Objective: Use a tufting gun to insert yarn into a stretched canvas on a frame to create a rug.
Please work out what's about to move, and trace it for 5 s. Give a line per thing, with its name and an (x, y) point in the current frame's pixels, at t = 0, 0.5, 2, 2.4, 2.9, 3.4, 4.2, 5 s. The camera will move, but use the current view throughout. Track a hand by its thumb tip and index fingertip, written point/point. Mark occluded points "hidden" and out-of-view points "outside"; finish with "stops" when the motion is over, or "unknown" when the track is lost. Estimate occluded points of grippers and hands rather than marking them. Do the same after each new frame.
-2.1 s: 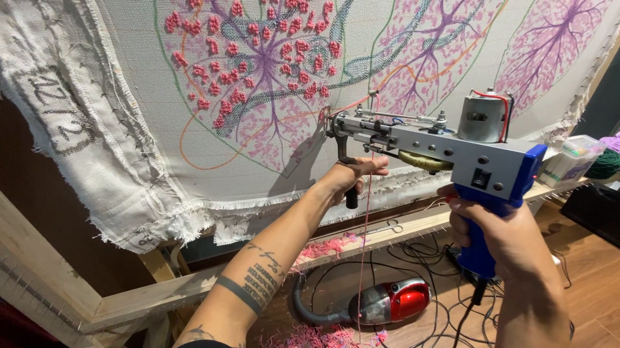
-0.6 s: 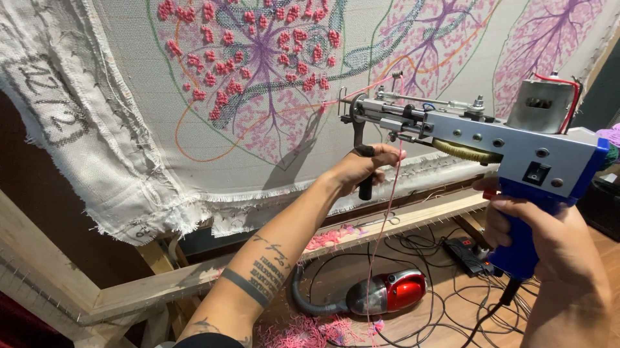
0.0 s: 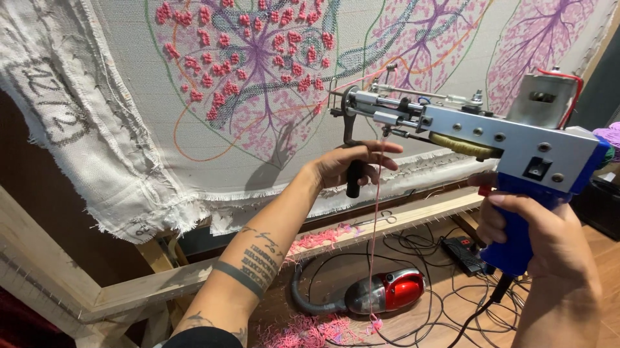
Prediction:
blue and silver tufting gun: (504, 142) (529, 143) (468, 148) (423, 149) (417, 148) (464, 141) (552, 141) (563, 141)
left hand: (372, 153)/(399, 148) (398, 168)/(403, 172) (379, 155)/(385, 164) (365, 146)/(361, 145) (358, 140)/(355, 140) (367, 152)/(382, 151) (371, 147)/(347, 133) (336, 148)/(331, 150)
right hand: (499, 199)/(489, 182) (524, 202)/(499, 179) (465, 199)/(455, 190) (411, 195)/(412, 189) (403, 192)/(400, 185) (453, 191)/(441, 178) (536, 197)/(511, 181) (543, 197)/(531, 186)

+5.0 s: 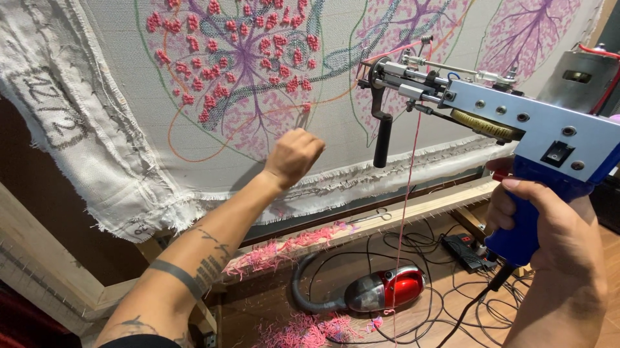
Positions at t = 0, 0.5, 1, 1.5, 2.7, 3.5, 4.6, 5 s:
blue and silver tufting gun: (528, 126) (524, 127) (517, 125) (502, 133) (417, 153) (435, 157) (431, 144) (414, 130)
left hand: (325, 143)/(321, 145) (296, 104)/(302, 103) (298, 84)/(297, 89) (313, 121)/(307, 99) (323, 172)/(311, 185) (333, 175)/(338, 185) (321, 157)/(334, 158) (312, 150)/(327, 156)
right hand: (511, 181)/(501, 171) (506, 184)/(493, 167) (504, 183)/(493, 169) (488, 189)/(476, 173) (427, 203)/(412, 186) (441, 197)/(429, 189) (423, 171)/(438, 169) (413, 181)/(436, 173)

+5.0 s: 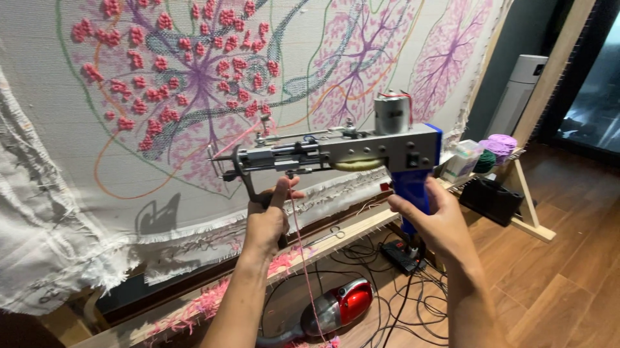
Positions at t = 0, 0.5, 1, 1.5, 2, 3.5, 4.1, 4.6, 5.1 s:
blue and silver tufting gun: (383, 153) (408, 167) (411, 168) (446, 167) (423, 166) (422, 168) (381, 155) (368, 154) (409, 160)
left hand: (282, 176)/(294, 181) (298, 180)/(311, 183) (305, 190)/(307, 183) (312, 189)/(316, 210) (295, 185)/(298, 212) (304, 185)/(303, 214) (277, 174)/(279, 190) (269, 171)/(273, 179) (310, 185)/(308, 185)
right hand: (389, 200)/(403, 191) (413, 206)/(401, 208) (411, 202)/(404, 208) (446, 195)/(432, 204) (419, 197)/(409, 203) (416, 196)/(406, 204) (362, 188)/(369, 191) (351, 188)/(354, 186) (401, 189)/(392, 196)

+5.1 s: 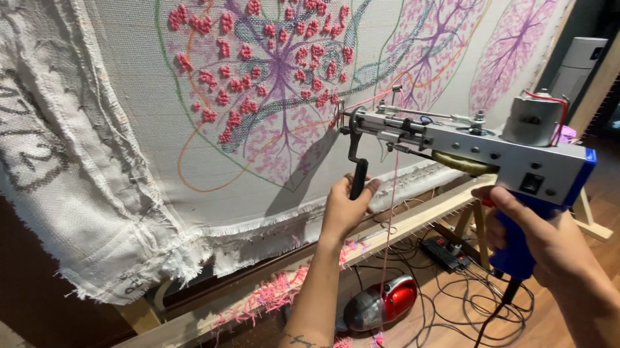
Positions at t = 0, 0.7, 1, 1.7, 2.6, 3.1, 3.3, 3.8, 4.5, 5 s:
blue and silver tufting gun: (504, 161) (576, 170) (537, 170) (511, 165) (461, 148) (481, 154) (511, 165) (570, 166) (619, 157) outside
left hand: (378, 183)/(372, 183) (427, 190)/(422, 192) (411, 198)/(408, 198) (393, 206)/(389, 208) (376, 166)/(373, 167) (387, 169)/(388, 166) (400, 178)/(403, 181) (431, 158)/(414, 172) (342, 120)/(340, 123) (361, 144)/(352, 151)
right hand: (497, 194)/(481, 200) (569, 207)/(558, 197) (533, 206)/(513, 212) (510, 200)/(492, 212) (453, 181)/(445, 195) (475, 189)/(465, 196) (504, 202)/(486, 204) (564, 202)/(535, 196) (606, 196)/(565, 194) outside/(575, 193)

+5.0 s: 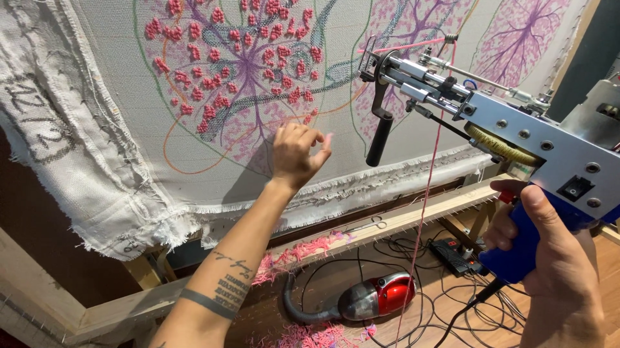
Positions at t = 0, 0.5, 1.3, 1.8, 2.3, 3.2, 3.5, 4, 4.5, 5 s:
blue and silver tufting gun: (550, 155) (507, 158) (486, 161) (484, 162) (453, 163) (418, 161) (449, 160) (470, 160) (433, 171) (435, 184)
left hand: (328, 137)/(320, 143) (319, 122)/(312, 115) (374, 174)/(383, 176) (377, 192)/(375, 195) (360, 160)/(364, 171) (345, 155)/(345, 167) (353, 161)/(358, 163) (338, 183)/(349, 173) (302, 180)/(313, 204) (298, 171)/(307, 196)
right hand: (531, 191)/(504, 188) (496, 193)/(492, 189) (475, 212)/(475, 204) (474, 217)/(462, 207) (446, 216)/(446, 191) (405, 208)/(402, 193) (448, 210)/(443, 188) (469, 215)/(462, 192) (424, 223)/(414, 204) (418, 233)/(407, 212)

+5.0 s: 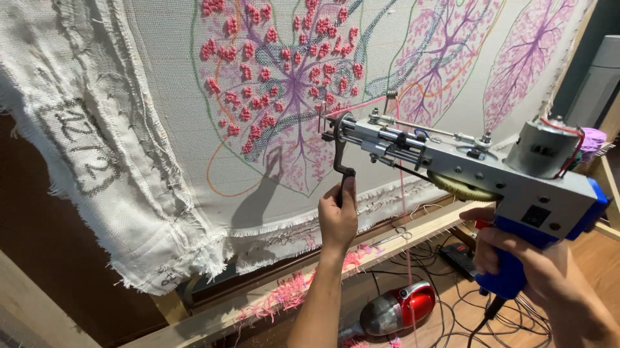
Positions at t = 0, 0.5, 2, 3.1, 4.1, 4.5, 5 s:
blue and silver tufting gun: (506, 189) (488, 169) (421, 151) (493, 157) (534, 153) (485, 156) (470, 156)
left hand: (351, 183)/(358, 207) (343, 187)/(349, 214) (314, 179)/(322, 185) (373, 162)/(363, 164) (391, 171)/(390, 180) (378, 175)/(378, 179) (370, 172)/(372, 179)
right hand: (493, 238)/(471, 218) (482, 222)/(461, 208) (414, 206)/(409, 196) (488, 213)/(468, 198) (520, 216)/(491, 198) (482, 213)/(467, 204) (468, 211)/(461, 207)

